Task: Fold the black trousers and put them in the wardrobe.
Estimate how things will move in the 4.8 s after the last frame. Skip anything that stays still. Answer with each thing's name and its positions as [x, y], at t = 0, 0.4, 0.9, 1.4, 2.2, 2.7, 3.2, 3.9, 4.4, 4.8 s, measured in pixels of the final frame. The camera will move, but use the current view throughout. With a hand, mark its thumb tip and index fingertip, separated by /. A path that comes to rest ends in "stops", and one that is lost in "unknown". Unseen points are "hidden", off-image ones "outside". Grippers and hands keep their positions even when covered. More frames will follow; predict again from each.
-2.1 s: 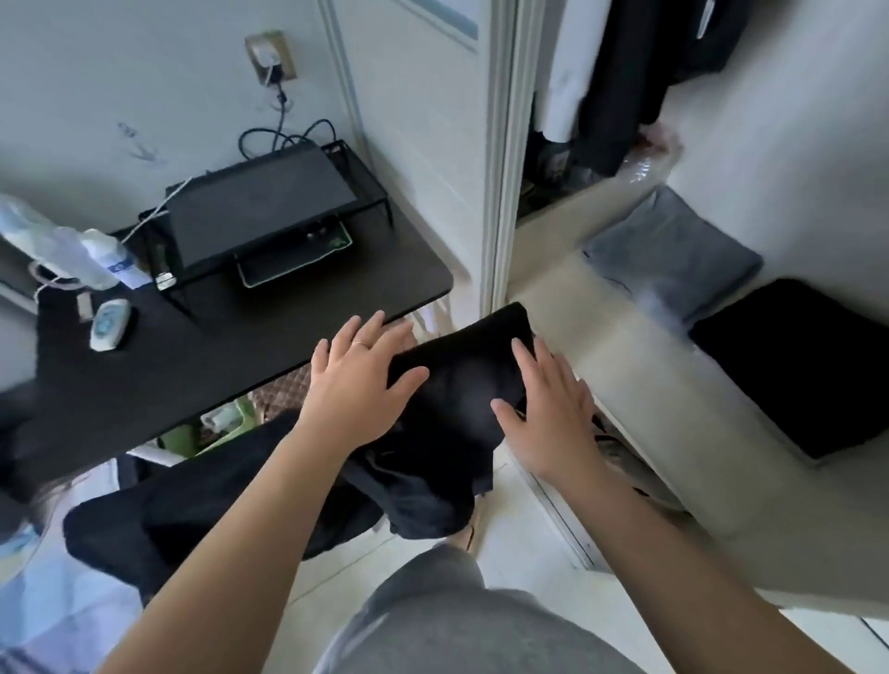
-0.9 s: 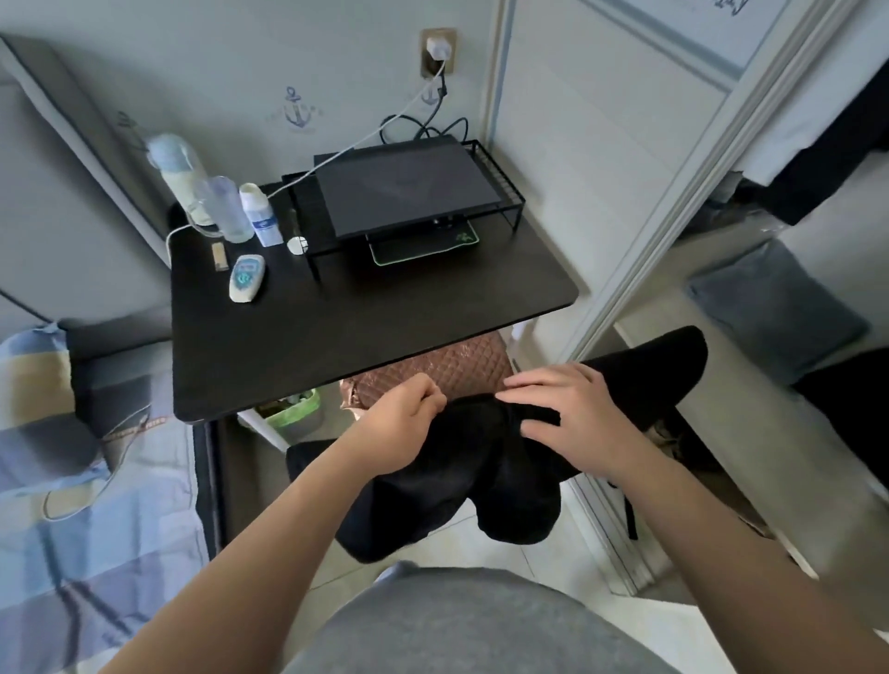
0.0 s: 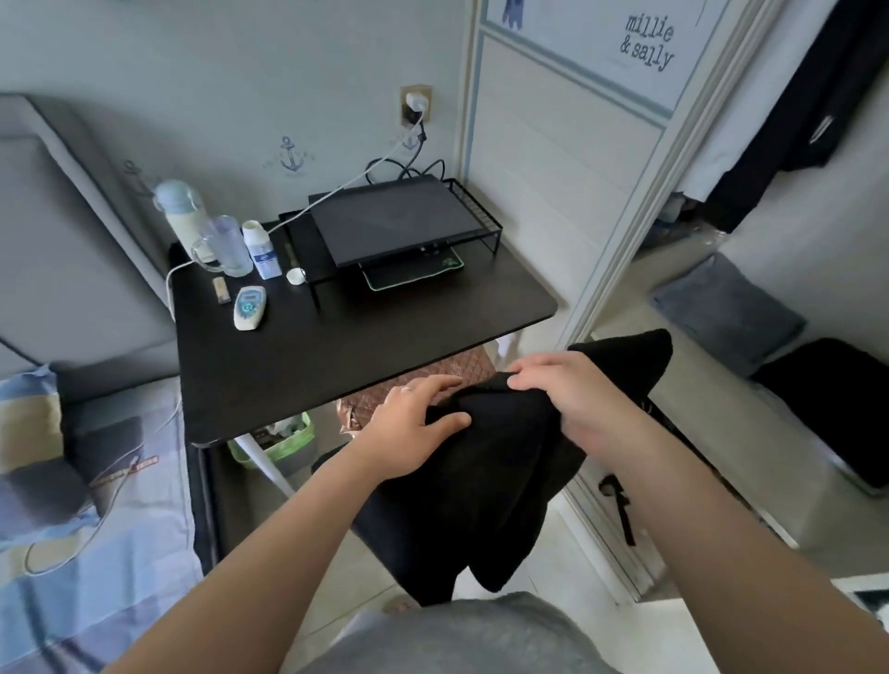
black trousers: [472, 479] [608, 471] hidden hidden hidden outside outside outside outside outside
left hand: [466, 413]/[460, 375] [589, 316]/[580, 252] unknown
right hand: [506, 381]/[498, 376] [673, 112]/[717, 91] unknown

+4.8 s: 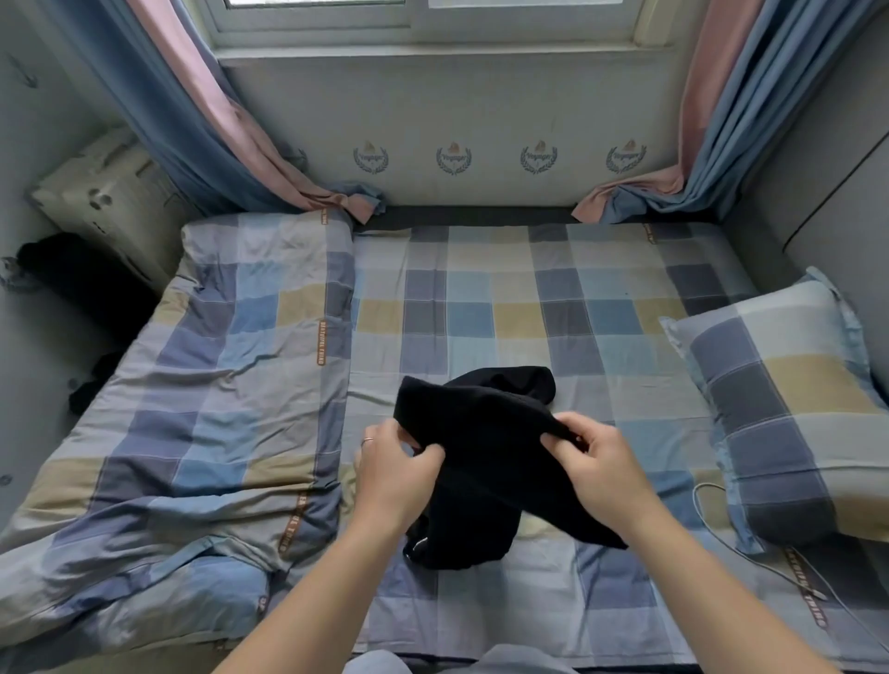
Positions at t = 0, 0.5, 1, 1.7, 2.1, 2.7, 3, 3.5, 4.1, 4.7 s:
black trousers: [486, 459] [509, 417] [469, 440] [531, 423] [541, 443] [515, 470] [536, 457] [463, 467] [500, 484] [504, 448]
left hand: [438, 444]/[418, 436] [516, 429]/[519, 398] [459, 350]/[474, 346] [547, 412]/[537, 374] [529, 350]/[545, 361] [547, 442]/[525, 398] [517, 425]/[522, 425] [451, 365]/[461, 375] [475, 426]/[422, 447] [456, 453]/[460, 459]
right hand: [543, 436]/[530, 438] [564, 298]/[534, 290] [527, 438]/[542, 426] [601, 321]/[577, 307] [563, 360]/[575, 317] [544, 386]/[535, 394] [556, 340]/[544, 340] [473, 575]/[504, 413] [561, 373]/[561, 365] [557, 396]/[564, 385]

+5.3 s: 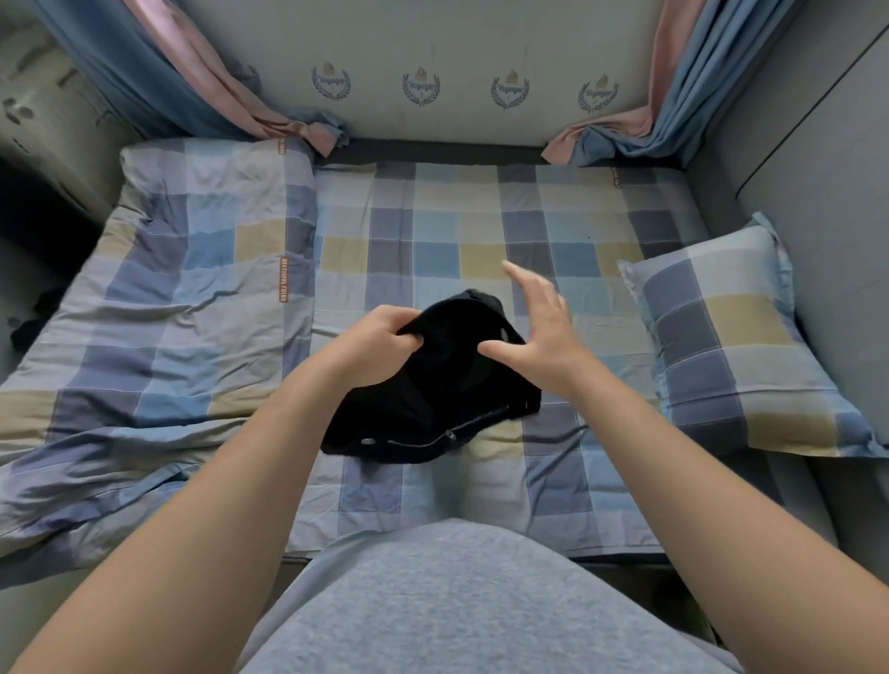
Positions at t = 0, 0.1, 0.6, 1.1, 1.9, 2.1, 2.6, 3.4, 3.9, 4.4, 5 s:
black trousers: [438, 382] [444, 392] [433, 409] [443, 420] [447, 400] [449, 380] [446, 366] outside outside outside outside
left hand: [420, 332]/[443, 341] [421, 331]/[444, 343] [356, 378]/[370, 365] [311, 419]/[325, 406] [460, 452]/[438, 409] [454, 424]/[412, 385] [377, 397]/[378, 418] outside unknown
right hand: [478, 343]/[499, 267] [466, 351]/[467, 292] [511, 334]/[482, 325] [580, 368]/[556, 349] [518, 356]/[488, 341] [527, 326]/[505, 307] [559, 291]/[541, 272] unknown

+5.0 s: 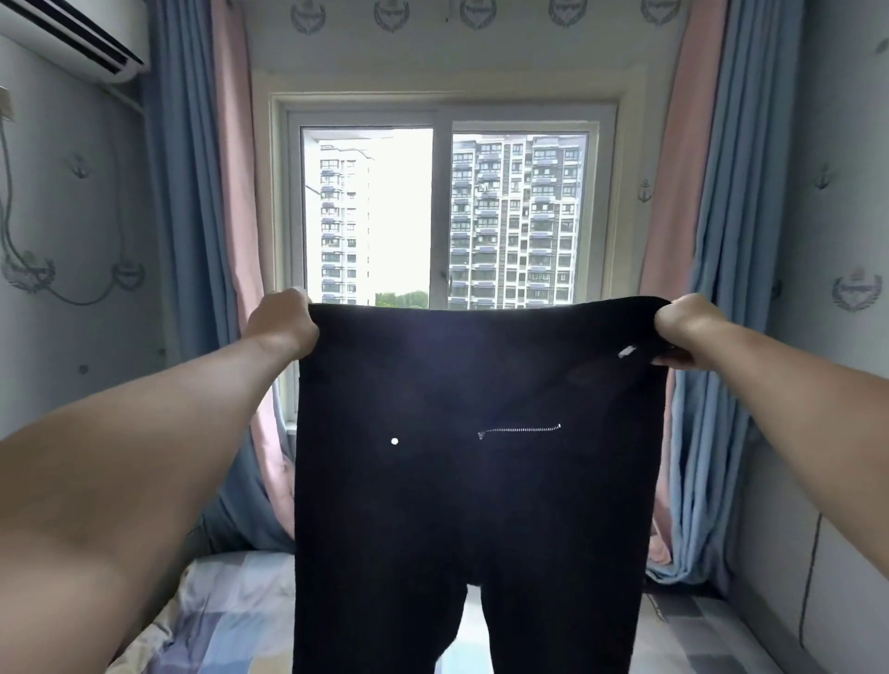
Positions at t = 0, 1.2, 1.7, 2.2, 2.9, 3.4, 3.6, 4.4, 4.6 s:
black trousers: [475, 500] [442, 488] [464, 520] [450, 476] [356, 436] [246, 424] [147, 424] hidden hidden
left hand: [289, 324]/[301, 316] [287, 278]/[271, 283] [350, 345]/[369, 352] [454, 264]/[462, 268] [323, 284]/[334, 270] [200, 224]/[193, 218] [92, 161]/[103, 149] unknown
right hand: [674, 337]/[658, 340] [625, 286]/[628, 290] [599, 335]/[590, 340] [494, 276]/[492, 283] [447, 282]/[492, 285] [324, 258]/[350, 251] [251, 190]/[277, 172] unknown

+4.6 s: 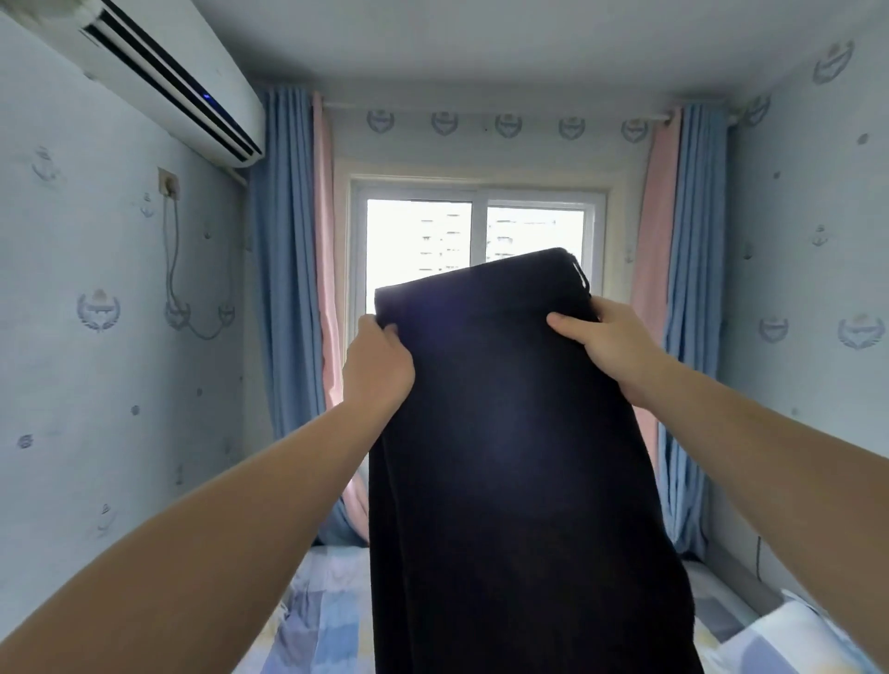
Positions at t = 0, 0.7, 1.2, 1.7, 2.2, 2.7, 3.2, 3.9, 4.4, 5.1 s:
black trousers: [517, 479] outside outside outside outside outside outside outside outside outside
left hand: [384, 322]/[385, 321] [347, 594]/[348, 600] outside outside outside outside outside outside outside outside
right hand: [550, 312]/[549, 303] [426, 590]/[426, 588] [413, 663]/[421, 663] outside outside outside outside outside outside outside

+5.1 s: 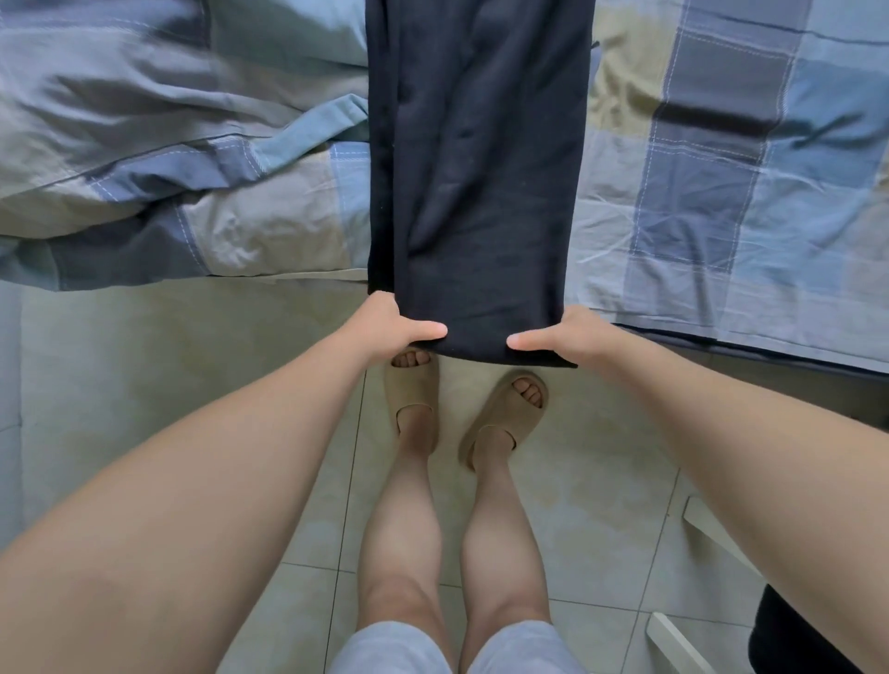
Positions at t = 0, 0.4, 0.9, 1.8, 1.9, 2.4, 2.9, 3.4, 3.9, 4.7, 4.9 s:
black trousers: [479, 153] [470, 189] [472, 181] [489, 196] [496, 166] [543, 196] [572, 567] outside [614, 652] outside [485, 50]
left hand: [443, 331]/[435, 313] [383, 346]/[375, 346] [426, 306]/[386, 289] [446, 405]/[427, 381] [437, 428]/[420, 388] unknown
right hand: [507, 347]/[513, 330] [515, 386]/[514, 375] [506, 332]/[536, 321] [549, 362]/[547, 338] [579, 379]/[574, 354] unknown

